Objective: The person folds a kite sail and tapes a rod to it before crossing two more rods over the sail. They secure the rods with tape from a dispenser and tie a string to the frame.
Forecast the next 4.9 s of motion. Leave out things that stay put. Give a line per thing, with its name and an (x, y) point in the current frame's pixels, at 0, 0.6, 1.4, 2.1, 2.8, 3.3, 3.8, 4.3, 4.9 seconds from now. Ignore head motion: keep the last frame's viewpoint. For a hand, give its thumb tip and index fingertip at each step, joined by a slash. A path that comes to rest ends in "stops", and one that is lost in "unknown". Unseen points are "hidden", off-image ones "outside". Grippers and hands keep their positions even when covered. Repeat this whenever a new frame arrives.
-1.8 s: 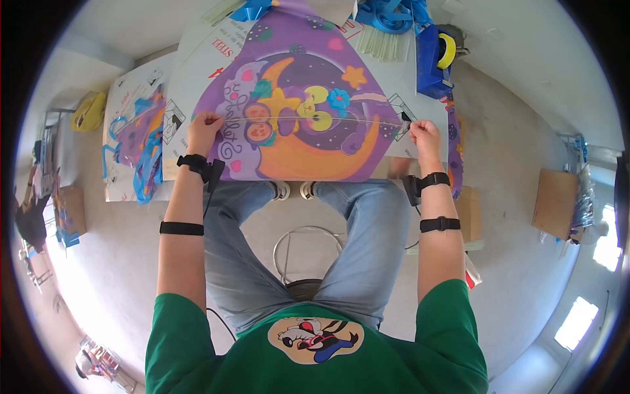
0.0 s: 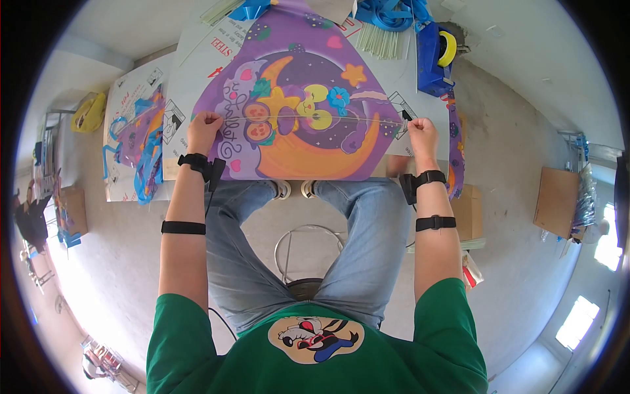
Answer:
purple printed kite sail: (297, 105) (295, 106) (295, 105) (296, 103) (296, 99) (299, 99) (300, 99) (298, 108) (248, 111)
thin kite spine rod: (313, 116) (309, 115) (310, 116) (310, 115) (327, 116) (315, 116) (315, 115) (312, 106) (285, 114)
right hand: (409, 123)/(411, 125) (405, 123)/(410, 125) (405, 123)/(411, 125) (405, 123)/(410, 124) (406, 123)/(410, 124) (405, 122)/(410, 124) (402, 122)/(410, 125) (423, 107)/(431, 112) (231, 372)/(216, 384)

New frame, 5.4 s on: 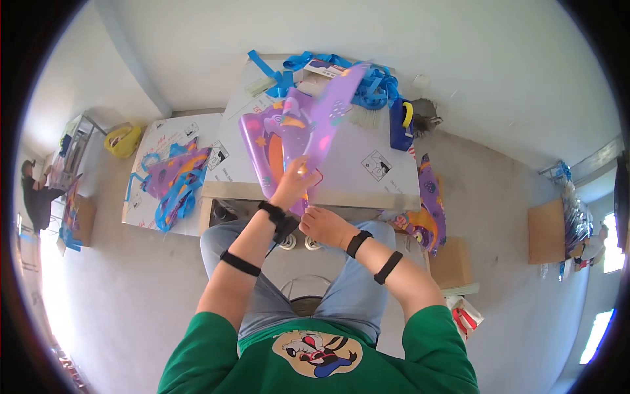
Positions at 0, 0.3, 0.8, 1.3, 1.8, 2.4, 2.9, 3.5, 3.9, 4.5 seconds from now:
purple printed kite sail: (295, 130) (291, 144) (288, 160) (303, 163) (309, 91) (290, 151) (294, 153) stops
thin kite spine rod: (290, 153) (280, 154) (280, 158) hidden hidden (299, 156) (299, 160) stops
left hand: (313, 175)/(305, 157) (313, 182)/(308, 144) (312, 200)/(321, 174) (336, 121)/(332, 120) (256, 110)/(258, 110) (248, 179)/(249, 180) (305, 210)/(306, 211) stops
right hand: (308, 231)/(308, 228) (309, 232)/(311, 230) (320, 243)/(321, 240) (344, 212)/(346, 210) (342, 181)/(342, 181) (314, 226)/(312, 223) (312, 233)/(310, 227) (322, 220)/(320, 211) (311, 221)/(312, 217) (310, 216)/(312, 216)

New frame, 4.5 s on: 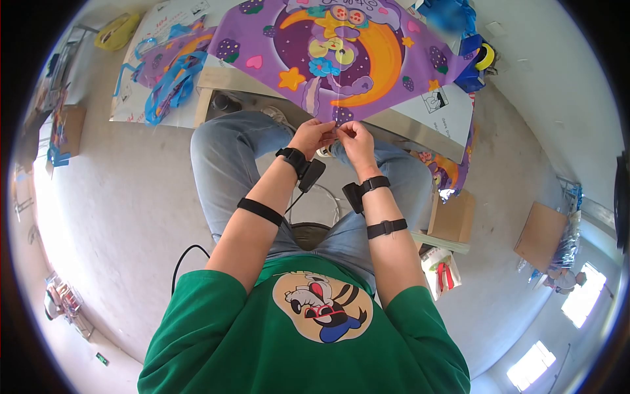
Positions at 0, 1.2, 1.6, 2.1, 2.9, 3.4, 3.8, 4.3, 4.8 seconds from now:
purple printed kite sail: (337, 51) (335, 51) (335, 49) (338, 39) (332, 32) (328, 36) stops
thin kite spine rod: (341, 61) (338, 61) (338, 59) (338, 52) (335, 43) stops
piece of clear tape: hidden hidden hidden hidden hidden (482, 81) (477, 91) (474, 105) (348, 127)
left hand: (332, 122)/(331, 124) (334, 129)/(330, 125) (333, 127)/(327, 126) (327, 113)/(319, 122) (329, 86)/(329, 65) (327, 79)/(324, 56) (326, 79)/(323, 57) (326, 77)/(321, 57) (320, 88)/(315, 69)
right hand: (338, 131)/(340, 130) (341, 127)/(344, 130) (337, 123)/(337, 129) (345, 118)/(342, 124) (481, 80)/(478, 82) (486, 79)/(486, 83) (476, 92)/(474, 95) (468, 106)/(467, 107) (355, 123)/(353, 126)

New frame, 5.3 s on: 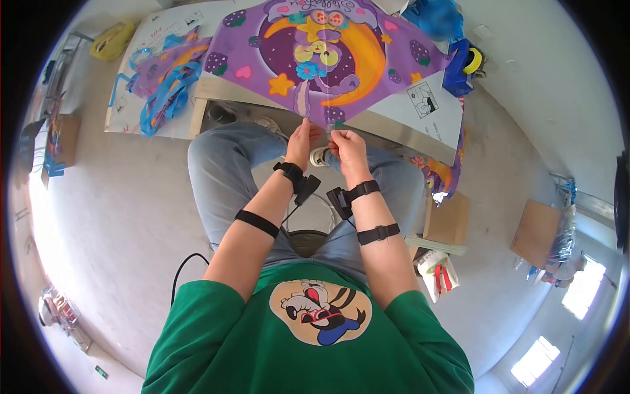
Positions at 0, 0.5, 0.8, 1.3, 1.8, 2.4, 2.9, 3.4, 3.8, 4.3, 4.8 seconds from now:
purple printed kite sail: (320, 53) (319, 54) (319, 53) (320, 54) (320, 56) (319, 57) (319, 57) (318, 54) (307, 65) (245, 85) (319, 43)
thin kite spine rod: (326, 63) (326, 64) (326, 62) (326, 64) (326, 66) (325, 66) (324, 66) (321, 64) (317, 78) hidden hidden
left hand: (306, 119)/(316, 127) (324, 118)/(325, 127) (330, 121)/(327, 127) (330, 122)/(325, 128) (328, 124)/(324, 131) (323, 126)/(320, 131) (323, 127)/(317, 131) (311, 118)/(310, 122) (248, 96)/(254, 94) (334, 104)/(361, 63) unknown
right hand: (333, 130)/(332, 133) (332, 131)/(331, 134) (332, 131)/(331, 135) (330, 135)/(329, 136) (339, 148)/(339, 148) (330, 137)/(325, 140) (329, 133)/(324, 136) (328, 128)/(327, 134) (346, 143)/(346, 146) (376, 169)/(400, 138) (385, 180)/(395, 156)

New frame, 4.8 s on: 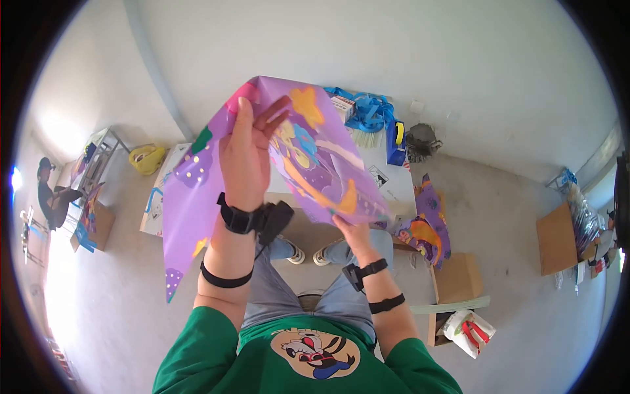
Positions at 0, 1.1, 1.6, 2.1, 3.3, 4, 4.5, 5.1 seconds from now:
purple printed kite sail: (281, 153) (307, 178) (305, 186) stops
thin white rod: hidden hidden hidden (380, 146) (384, 146) (381, 146) (353, 156) (344, 151)
thin white rod: hidden hidden hidden hidden (369, 140) (372, 140) (352, 158) (343, 152)
left hand: (239, 101)/(263, 86) (256, 143)/(260, 148) (282, 157)/(276, 147) (323, 145)/(320, 145) (372, 144)/(361, 140) (370, 146)/(366, 151) (345, 169)/(342, 173) (323, 131)/(326, 126)
right hand: (334, 218)/(339, 204) (373, 157)/(373, 152) (360, 154)/(362, 147) (379, 154)/(380, 153) (384, 155)/(385, 154) (380, 154)/(379, 153) (354, 152)/(353, 155) (341, 152)/(341, 156)

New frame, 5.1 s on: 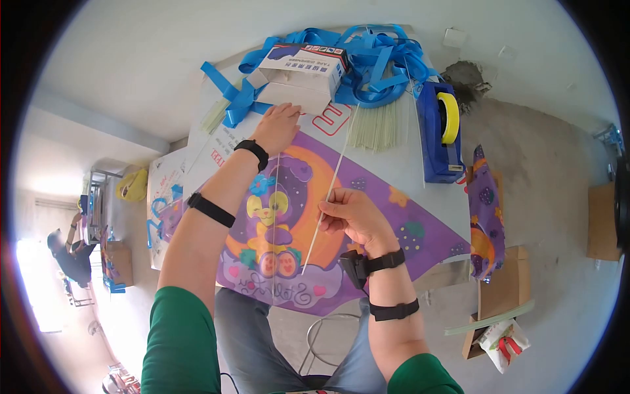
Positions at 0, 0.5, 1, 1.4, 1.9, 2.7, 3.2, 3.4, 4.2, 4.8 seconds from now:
thin white rod: (329, 195) (339, 196) (348, 192) (350, 189) (355, 183) (356, 182) (330, 193) (312, 202) (314, 205) (305, 220)
thin white rod: (328, 198) (338, 199) (346, 195) (348, 193) (351, 188) (352, 186) (330, 195) (313, 204) (312, 202) (290, 199)
open white cardboard box: (298, 78) (313, 78) (317, 78) stops
small rod end cap: hidden hidden hidden hidden hidden hidden hidden (291, 211) (283, 199) (275, 197)
left hand: (294, 128)/(298, 114) (333, 126)/(335, 112) (321, 108)/(325, 107) (300, 82)/(305, 77) (306, 75)/(309, 72) (306, 77)/(307, 75) (291, 155)/(290, 152) (287, 216)/(286, 212) (279, 203)/(285, 199) (266, 197)/(272, 199)
right hand: (324, 201)/(325, 209) (334, 199)/(335, 205) (343, 194)/(345, 200) (345, 194)/(345, 201) (348, 191)/(349, 200) (347, 191)/(348, 200) (326, 212)/(330, 219) (312, 229)/(318, 233) (316, 215)/(324, 220) (299, 215)/(304, 215)

